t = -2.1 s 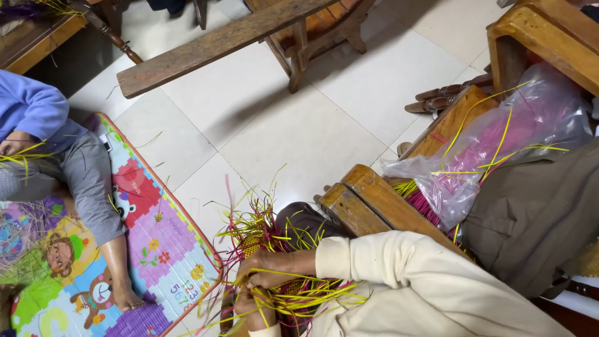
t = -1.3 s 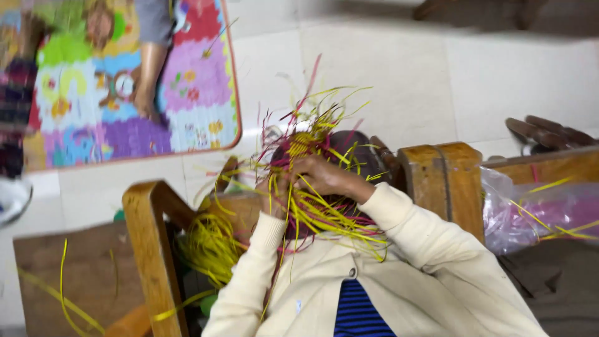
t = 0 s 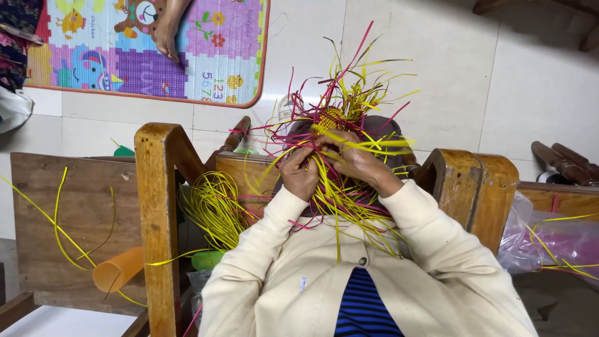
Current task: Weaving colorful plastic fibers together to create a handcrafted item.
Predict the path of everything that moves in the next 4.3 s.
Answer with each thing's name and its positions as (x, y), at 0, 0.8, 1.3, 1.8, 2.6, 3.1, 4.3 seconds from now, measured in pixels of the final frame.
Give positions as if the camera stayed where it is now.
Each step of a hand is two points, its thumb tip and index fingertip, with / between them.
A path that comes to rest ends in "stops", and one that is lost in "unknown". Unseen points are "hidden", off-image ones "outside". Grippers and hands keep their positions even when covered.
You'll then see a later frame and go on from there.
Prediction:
yellow and pink woven plastic piece with loose strands: (328, 140) (310, 164) (314, 169) stops
left hand: (313, 158)/(316, 149) (292, 172)/(293, 172) (295, 181)/(297, 183) (295, 181)/(302, 181) (285, 188)/(293, 182) (299, 183)/(303, 182) (303, 182)/(307, 182)
right hand: (321, 154)/(315, 149) (298, 228)/(282, 220) (296, 184)/(292, 176) (302, 174)/(302, 173) (310, 190)/(302, 193) (310, 191)/(308, 194) (306, 193)/(310, 195)

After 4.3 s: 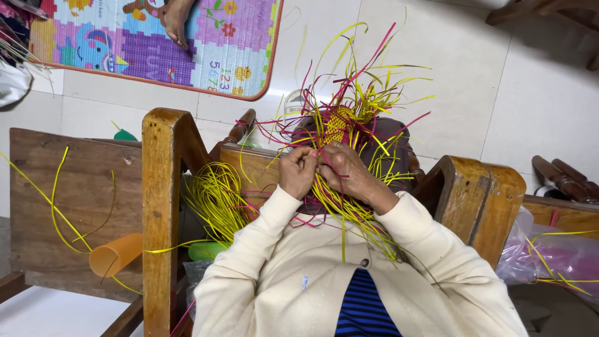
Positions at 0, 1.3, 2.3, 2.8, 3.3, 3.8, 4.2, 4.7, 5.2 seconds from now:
right hand: (317, 167)/(321, 170) (320, 153)/(319, 140) (319, 145)/(321, 144) (325, 145)/(317, 144) (319, 159)/(320, 162) (333, 150)/(336, 158) (326, 147)/(320, 150) (324, 151)/(317, 140) (321, 153)/(320, 146)

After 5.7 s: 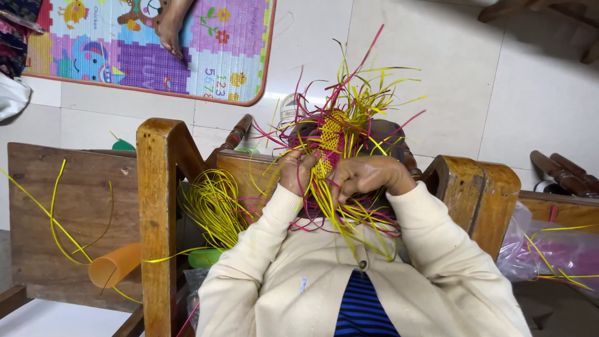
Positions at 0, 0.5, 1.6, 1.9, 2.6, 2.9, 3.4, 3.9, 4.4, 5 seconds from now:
left hand: (321, 155)/(318, 153) (321, 150)/(315, 141) (316, 152)/(316, 145) (316, 146)/(312, 138) (289, 195)/(303, 119) (259, 196)/(296, 122) (279, 183)/(278, 178) (307, 148)/(304, 151) (308, 149)/(312, 148) (313, 150)/(319, 150)
right hand: (340, 198)/(334, 209) (319, 153)/(312, 143) (323, 147)/(316, 146) (320, 148)/(315, 148) (322, 159)/(307, 128) (323, 161)/(305, 120) (323, 162)/(304, 123) (322, 165)/(303, 128) (321, 154)/(304, 138) (319, 149)/(316, 153)

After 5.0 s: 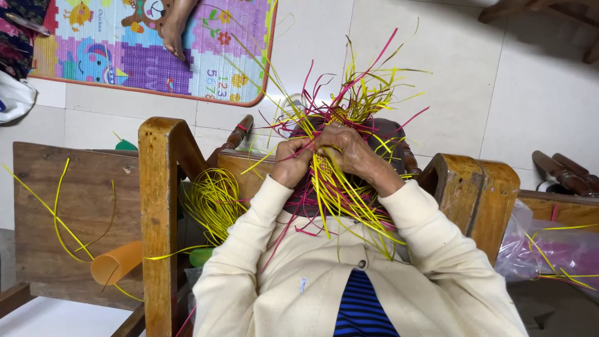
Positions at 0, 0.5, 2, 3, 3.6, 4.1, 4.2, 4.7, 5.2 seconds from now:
right hand: (318, 148)/(316, 151) (315, 146)/(311, 145) (325, 147)/(322, 154) (318, 147)/(309, 144) (327, 163)/(324, 167) (328, 157)/(331, 166) (331, 150)/(326, 157) (321, 147)/(315, 145) (320, 148)/(317, 148)

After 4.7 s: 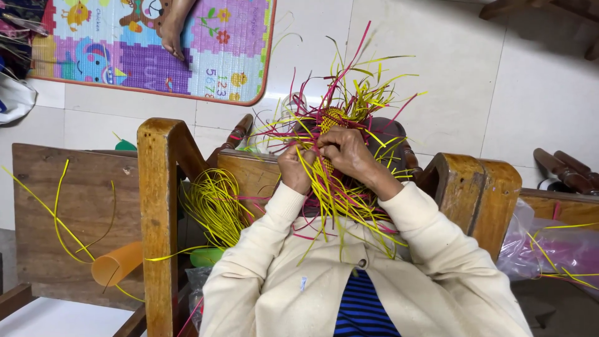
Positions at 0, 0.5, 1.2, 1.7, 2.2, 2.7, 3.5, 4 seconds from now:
left hand: (312, 153)/(312, 153) (317, 151)/(317, 150) (309, 145)/(313, 150) (322, 148)/(320, 153) (318, 145)/(316, 148) (322, 143)/(319, 145) (327, 149)/(322, 142) (324, 146)/(317, 139)
right hand: (321, 148)/(314, 145) (319, 148)/(316, 149) (329, 175)/(328, 180) (327, 183)/(333, 189) (325, 152)/(323, 153) (325, 143)/(315, 135) (323, 144)/(318, 143) (326, 141)/(323, 140)

